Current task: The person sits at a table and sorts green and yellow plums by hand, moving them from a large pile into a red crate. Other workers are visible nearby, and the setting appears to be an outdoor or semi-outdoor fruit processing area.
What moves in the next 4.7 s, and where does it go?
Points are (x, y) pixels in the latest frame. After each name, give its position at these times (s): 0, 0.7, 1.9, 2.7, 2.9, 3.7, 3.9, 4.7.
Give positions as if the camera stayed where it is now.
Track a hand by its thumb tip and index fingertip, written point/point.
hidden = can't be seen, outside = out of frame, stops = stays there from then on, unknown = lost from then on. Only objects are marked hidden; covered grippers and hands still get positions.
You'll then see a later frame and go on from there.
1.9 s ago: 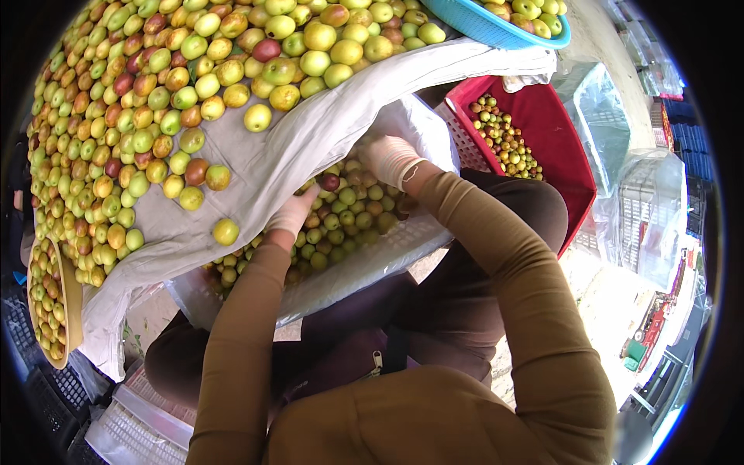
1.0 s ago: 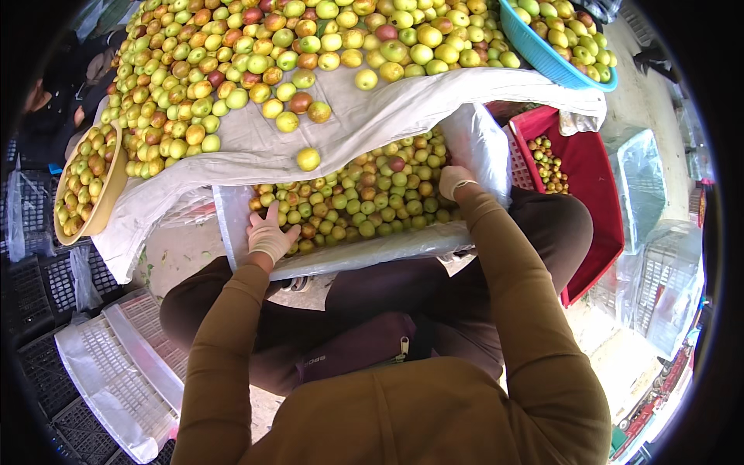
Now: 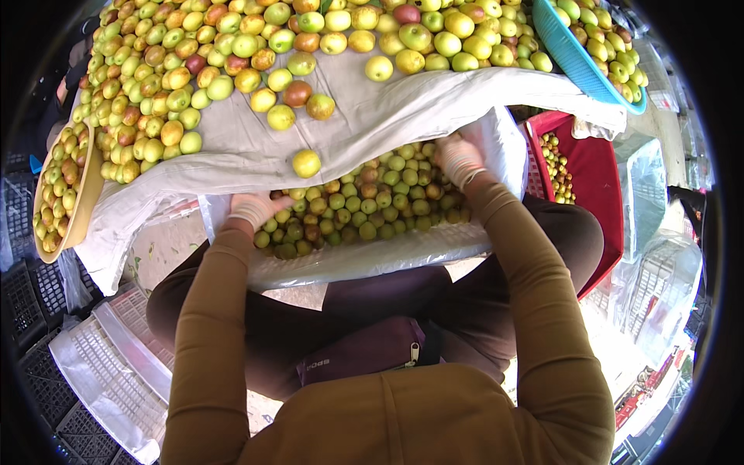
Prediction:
long green leaf: hidden hidden (321, 8) outside (507, 44) (556, 335) (551, 359) hidden
left hand: (292, 204)/(272, 175) (311, 246)/(321, 214) (302, 227)/(299, 207) (299, 56)/(257, 20) (228, 19)/(209, 12) (338, 122)/(316, 64) (187, 95)/(172, 74) (236, 102)/(224, 79)
right hand: (433, 149)/(437, 141) (424, 136)/(409, 140) (284, 96)/(281, 77) (349, 9)/outside (541, 91)/(550, 80) (479, 122)/(465, 109) (573, 153)/(572, 149) (264, 26)/(259, 21)

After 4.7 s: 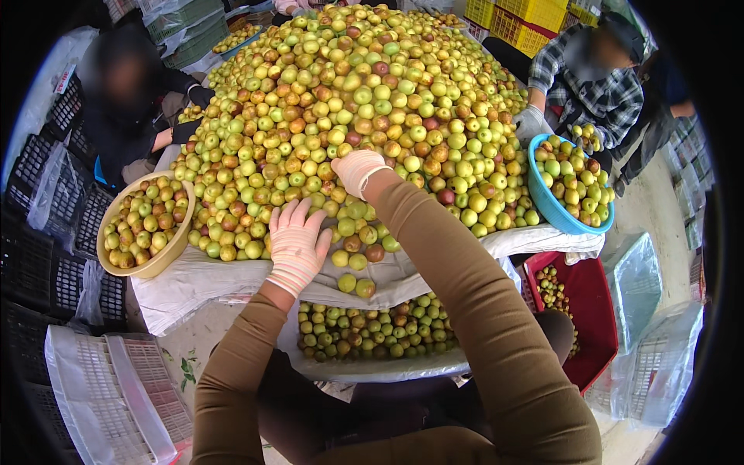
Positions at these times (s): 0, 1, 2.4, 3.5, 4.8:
bunch of green and yellow plums: hidden hidden hidden (370, 233) (352, 269)
left hand: (327, 233)/(323, 213) (366, 263)/(356, 227) (363, 270)/(359, 234) (348, 239)/(338, 208) (339, 241)/(335, 227)
right hand: (351, 176)/(347, 170) (401, 224)/(411, 206) (342, 199)/(335, 189) (408, 215)/(409, 197) (367, 271)/(365, 238)

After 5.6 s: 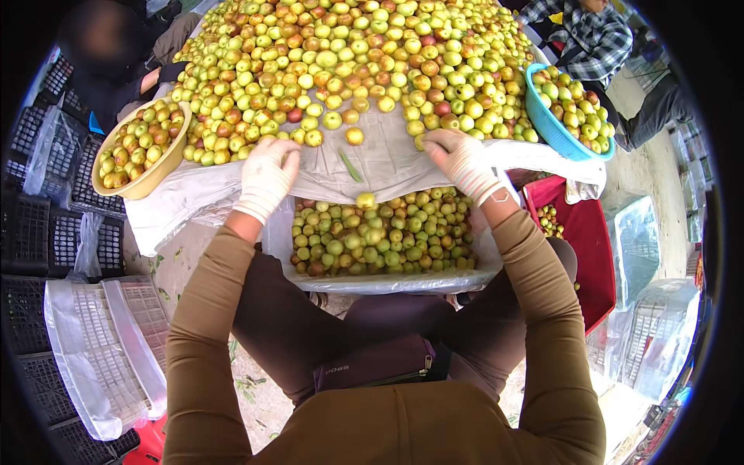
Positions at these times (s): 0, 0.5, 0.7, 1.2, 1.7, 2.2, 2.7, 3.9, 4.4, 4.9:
narrow green leaf: (350, 166) (439, 167) (594, 280) (511, 421) hidden hidden hidden hidden hidden hidden
bunch of yellow and reddish plums: hidden hidden hidden (357, 134) (359, 146) (359, 146) (359, 146) (359, 146) (359, 155) (361, 168)
left hand: (303, 156)/(304, 150) (294, 154)/(284, 133) (326, 135)/(298, 105) (354, 104)/(352, 87) (280, 127)/(279, 117) (288, 118)/(287, 114) (290, 122)/(287, 118) (309, 124)/(308, 118) (326, 121)/(335, 121) (332, 131)/(348, 135)
right hand: (419, 148)/(419, 141) (449, 180)/(449, 171) (592, 299)/(594, 298) (584, 318)/(590, 320) (466, 114)/(461, 108) (429, 86)/(432, 83) (463, 103)/(468, 99) (434, 134)/(452, 110) (390, 140)/(399, 110) (382, 158)/(380, 133)

